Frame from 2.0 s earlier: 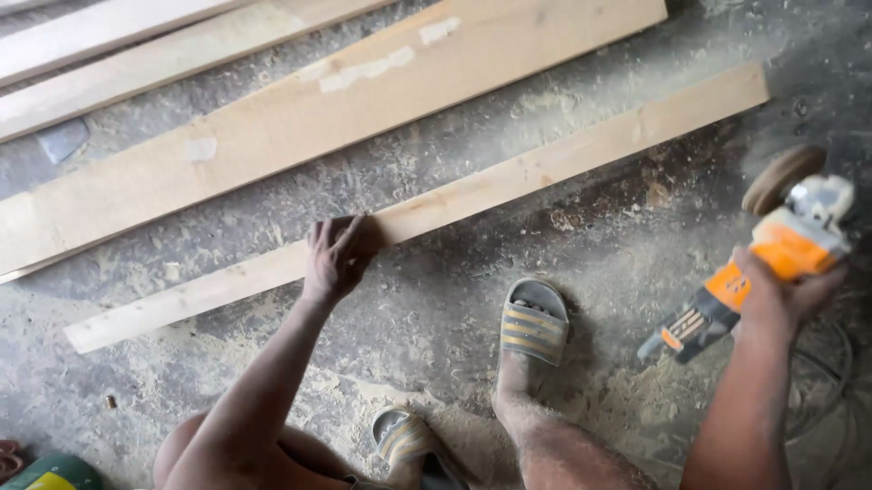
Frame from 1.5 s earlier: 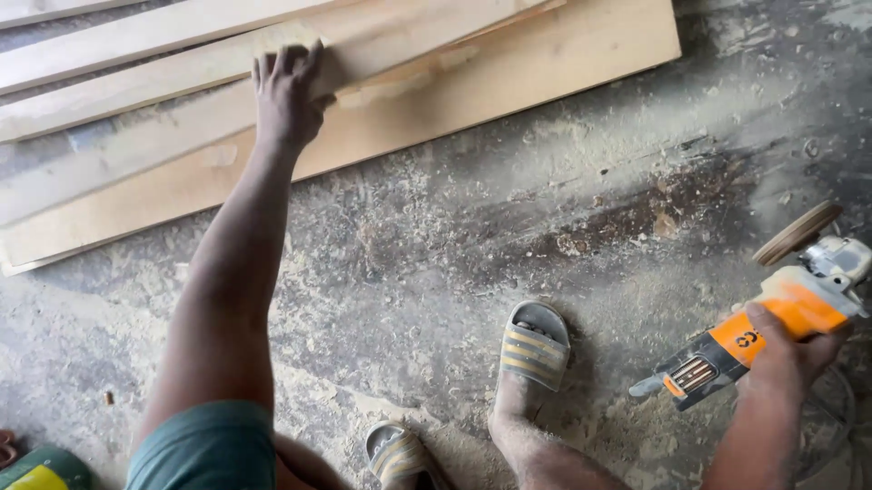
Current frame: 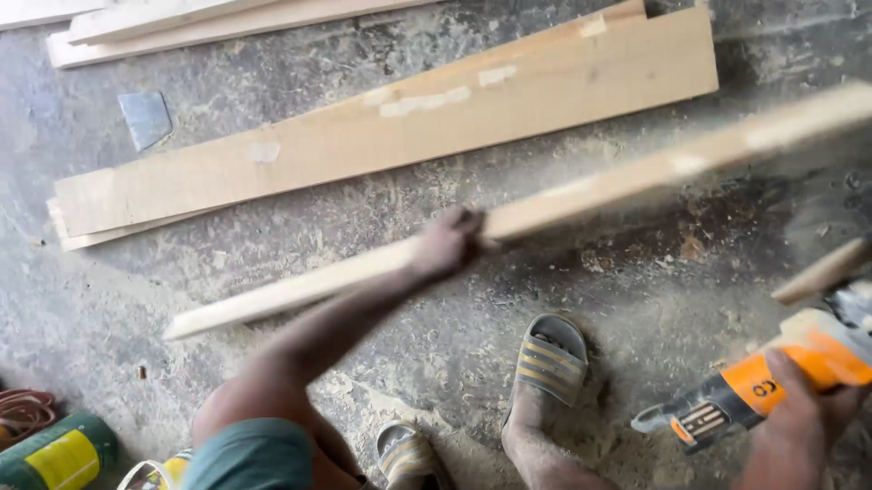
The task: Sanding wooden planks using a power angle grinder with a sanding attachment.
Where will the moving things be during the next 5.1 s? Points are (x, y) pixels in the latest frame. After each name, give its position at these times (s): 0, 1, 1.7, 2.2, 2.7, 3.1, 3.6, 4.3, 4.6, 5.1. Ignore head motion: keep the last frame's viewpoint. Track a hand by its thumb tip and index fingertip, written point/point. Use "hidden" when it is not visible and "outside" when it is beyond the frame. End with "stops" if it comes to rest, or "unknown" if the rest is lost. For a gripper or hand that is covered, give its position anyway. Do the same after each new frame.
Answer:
orange angle grinder with sanding disc: (783, 365) (741, 359) (599, 305) (581, 302) (627, 306) (610, 314) (621, 309) (724, 332) (597, 303) (713, 301)
long narrow wooden plank with filler patches: (525, 214) (734, 230) (853, 233) (842, 234) (854, 228) (835, 227) (854, 234) (799, 241) (789, 237) (791, 235)
left hand: (478, 216)/(481, 231) (427, 241)/(421, 223) (548, 246)/(554, 234) (549, 244)/(543, 241) (551, 246)/(550, 239) (554, 243)/(552, 237) (559, 244)/(559, 237) (494, 244)/(494, 223) (526, 246)/(523, 227) (528, 236)/(523, 232)
right hand: (780, 362)/(841, 332) (731, 363)/(788, 329) (585, 324)/(628, 282) (568, 326)/(608, 282) (612, 318)/(662, 283) (600, 329)/(641, 289) (610, 327)/(648, 286) (685, 332)/(773, 311) (584, 318)/(602, 275) (696, 314)/(737, 279)

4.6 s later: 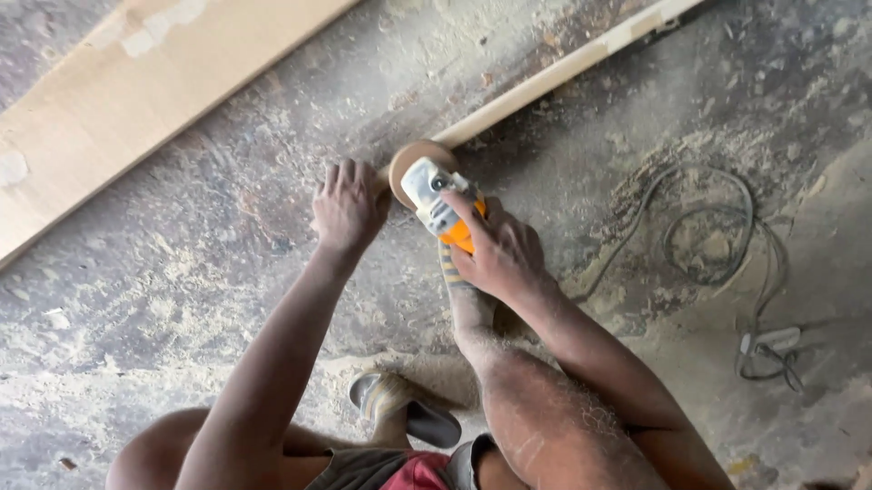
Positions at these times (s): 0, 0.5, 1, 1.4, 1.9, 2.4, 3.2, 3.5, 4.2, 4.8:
orange angle grinder with sanding disc: (456, 220) (553, 159) (562, 146) (590, 142) (658, 91) (706, 83) (637, 115) (741, 88) (425, 230) (578, 126)
long narrow wooden plank with filler patches: (586, 57) (585, 58) (600, 47) (610, 46) (572, 63) (594, 50) (549, 82) (557, 73) (437, 143) (431, 145)
left hand: (382, 194)/(366, 178) (375, 184)/(366, 184) (372, 173)/(364, 184) (375, 168)/(365, 182) (380, 171)/(368, 182) (373, 173)/(361, 183) (381, 187)/(372, 181) (334, 217)/(328, 201) (344, 213)/(325, 203) (332, 194)/(320, 201)
right hand: (456, 240)/(443, 193) (548, 179)/(561, 127) (559, 175)/(587, 110) (585, 171)/(617, 106) (644, 115)/(690, 42) (688, 107)/(763, 31) (623, 138)/(665, 70) (709, 92)/(808, 31) (431, 252)/(401, 211) (571, 152)/(604, 77)

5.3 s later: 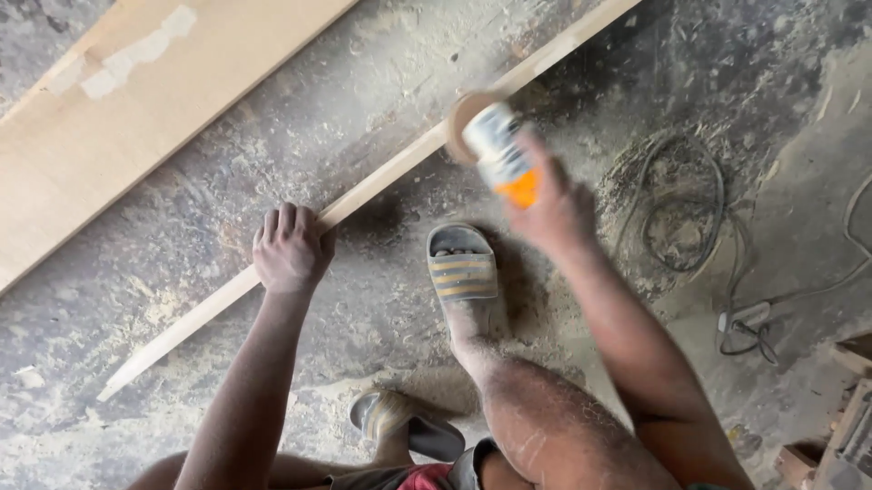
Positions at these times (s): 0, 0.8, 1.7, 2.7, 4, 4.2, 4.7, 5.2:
orange angle grinder with sanding disc: (512, 173) (421, 229) (519, 145) (660, 142) (680, 61) (642, 76) (583, 110) (572, 102)
long narrow wooden plank with filler patches: (409, 158) (414, 153) (408, 155) (377, 184) (363, 192) (361, 196) (354, 197) (350, 202)
left hand: (318, 215)/(305, 226) (321, 233)/(303, 228) (313, 218)/(302, 228) (227, 307)/(206, 290) (326, 216)/(315, 218) stops
right hand: (508, 191)/(530, 132) (434, 240)/(401, 200) (521, 156)/(553, 88) (640, 153)/(709, 84) (663, 81)/(726, 12) (631, 103)/(688, 12) (581, 138)/(611, 60) (569, 133)/(600, 49)

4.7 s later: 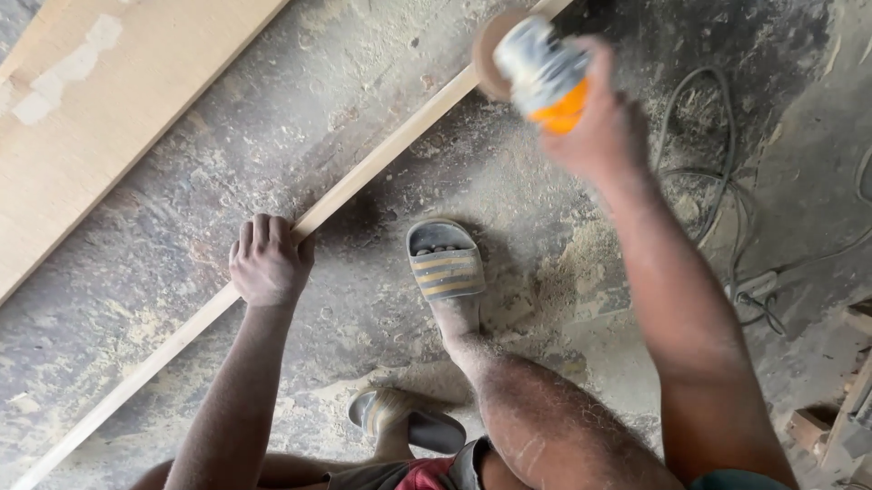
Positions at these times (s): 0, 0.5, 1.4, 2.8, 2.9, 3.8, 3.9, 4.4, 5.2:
orange angle grinder with sanding disc: (556, 98) (542, 91) (666, 85) (574, 208) (540, 220) (477, 218) (454, 229) (483, 214) (548, 162)
long narrow wooden plank with filler patches: (327, 206) (323, 211) (334, 219) (474, 100) (550, 46) (568, 30) (573, 24) (566, 30) (554, 40)
left hand: (295, 229)/(283, 234) (298, 227)/(285, 234) (350, 255)/(299, 212) (267, 282)/(254, 269) (340, 236)/(324, 219) (385, 203)/(365, 203) (387, 201)/(367, 201) (388, 195)/(370, 194) (385, 189)/(364, 194)
right hand: (557, 127)/(580, 41) (542, 124)/(567, 31) (638, 95)/(736, 36) (553, 221)/(598, 154) (509, 241)/(557, 173) (468, 237)/(485, 176) (451, 248)/(460, 190) (471, 236)/(493, 175) (528, 184)/(572, 116)

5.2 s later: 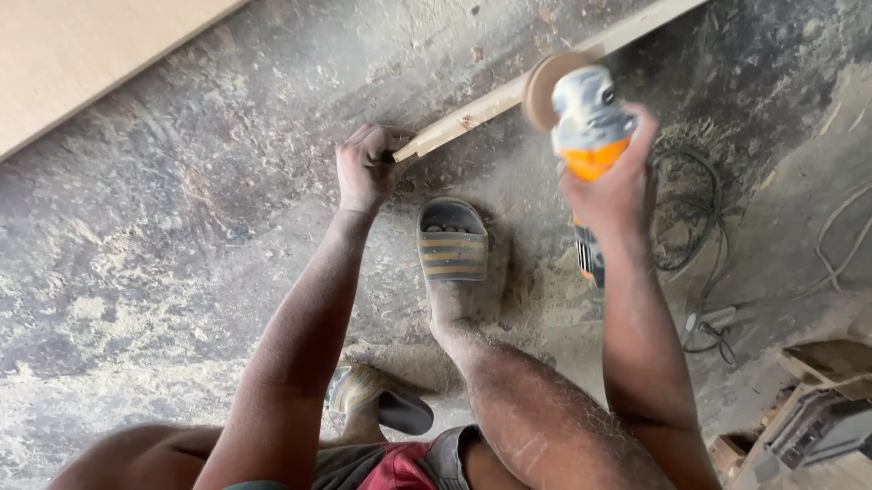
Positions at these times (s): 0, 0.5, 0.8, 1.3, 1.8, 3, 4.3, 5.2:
orange angle grinder with sanding disc: (593, 150) (549, 157) (563, 151) (552, 152) (473, 194) (425, 200) (575, 123) (320, 240)
long narrow wooden plank with filler patches: (620, 34) (600, 29) (596, 35) (592, 35) (600, 34) (518, 64) (485, 86) (394, 111)
left hand: (418, 151)/(397, 152) (423, 144)/(397, 145) (422, 146)/(397, 147) (423, 146)/(398, 145) (405, 139)/(396, 149) (340, 184)/(319, 152) (342, 159)/(325, 162) (196, 194)/(198, 215)
right hand: (567, 168)/(627, 108) (542, 178)/(573, 112) (553, 169)/(594, 101) (549, 173)/(576, 107) (481, 212)/(490, 150) (431, 221)/(420, 171) (570, 148)/(607, 75) (344, 248)/(294, 218)

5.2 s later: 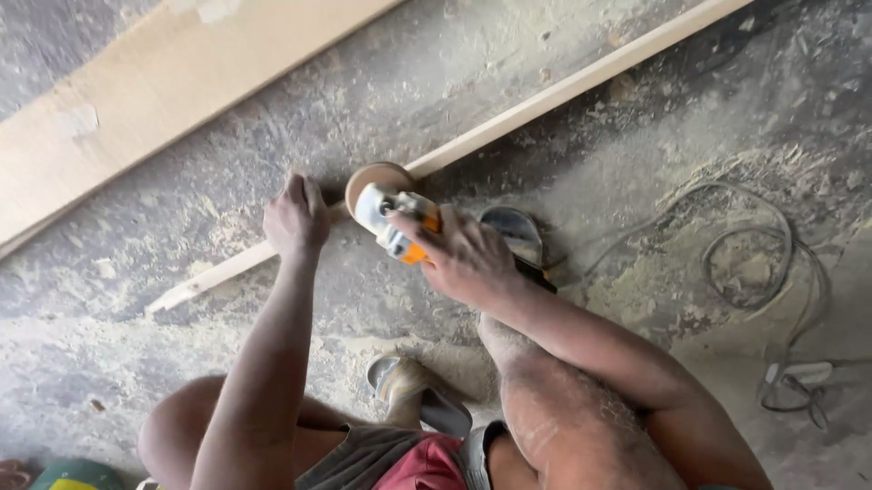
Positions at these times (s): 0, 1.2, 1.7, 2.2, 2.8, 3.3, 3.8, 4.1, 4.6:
orange angle grinder with sanding disc: (411, 234) (475, 211) (751, 127) (532, 202) (818, 115) (650, 190) (503, 216) (650, 167) (649, 148)
long narrow wooden plank with filler patches: (490, 131) (495, 138) (487, 144) (475, 156) (480, 149) (427, 162) (415, 173) stops
left hand: (311, 182)/(308, 200) (318, 183)/(316, 201) (323, 183)/(319, 204) (314, 183)/(320, 211) (320, 178)/(322, 206) (267, 248)/(250, 226) (376, 160)/(367, 173) (373, 155)/(370, 177) (367, 153)/(367, 182)
right hand: (429, 246)/(395, 211) (481, 225)/(468, 180) (721, 141)/(801, 77) (540, 215)/(546, 167) (795, 122)/(852, 94) (627, 208)/(694, 149) (506, 237)/(501, 187) (636, 182)/(689, 125) (642, 174)/(688, 102)

